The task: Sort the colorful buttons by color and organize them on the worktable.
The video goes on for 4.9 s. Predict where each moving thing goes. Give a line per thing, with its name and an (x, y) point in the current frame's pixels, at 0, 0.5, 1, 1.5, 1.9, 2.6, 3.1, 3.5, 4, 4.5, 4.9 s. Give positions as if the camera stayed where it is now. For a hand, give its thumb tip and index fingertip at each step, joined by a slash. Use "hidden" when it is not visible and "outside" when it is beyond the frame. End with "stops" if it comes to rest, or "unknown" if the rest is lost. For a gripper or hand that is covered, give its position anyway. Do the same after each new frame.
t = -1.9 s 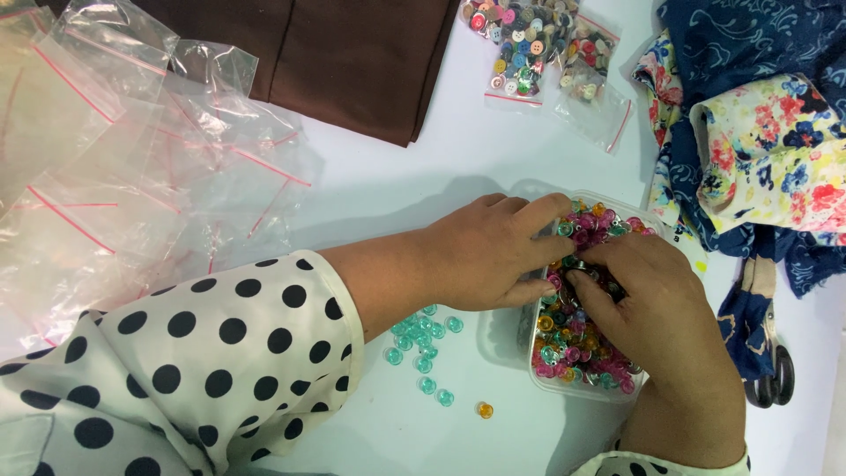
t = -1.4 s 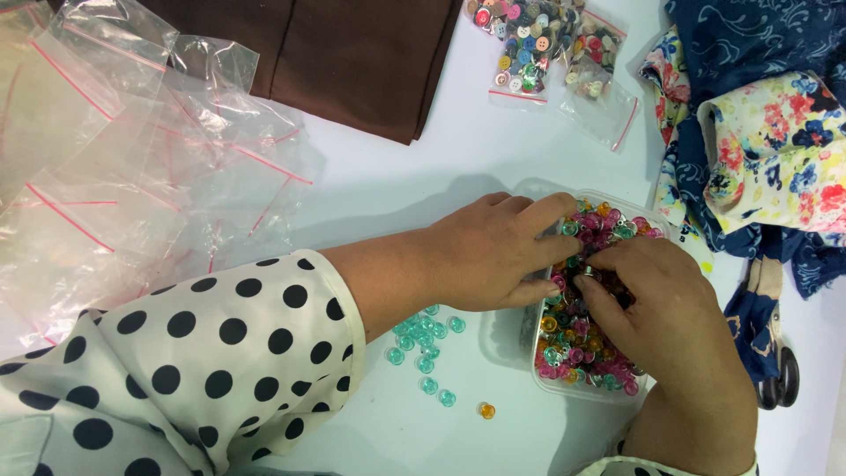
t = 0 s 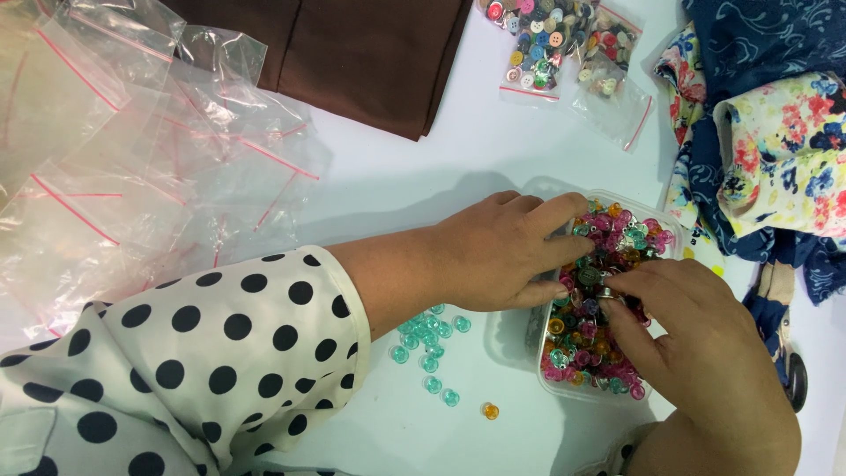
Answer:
right hand: (607, 308)/(610, 284) (598, 310)/(598, 282) (657, 316)/(651, 294) (589, 338)/(588, 299) (666, 325)/(656, 297) (676, 301)/(659, 279) (660, 293)/(643, 259) (650, 304)/(635, 278) (661, 302)/(656, 281) (653, 302)/(650, 292) (644, 302)/(644, 288)

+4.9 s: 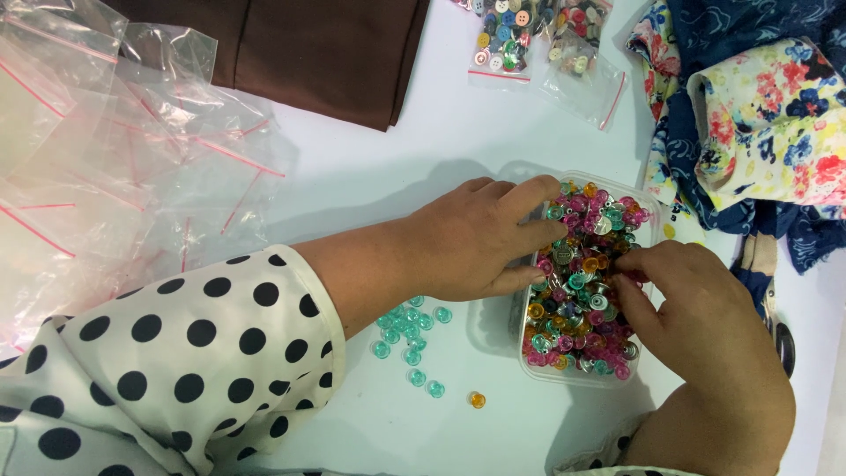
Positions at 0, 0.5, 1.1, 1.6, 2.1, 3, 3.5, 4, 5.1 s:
right hand: (622, 283)/(621, 269) (621, 282)/(615, 262) (616, 283)/(614, 264) (611, 280)/(605, 256) (617, 280)/(611, 259) (595, 300)/(587, 284) (594, 299)/(584, 279) (584, 302)/(577, 284) (579, 295)/(573, 280)

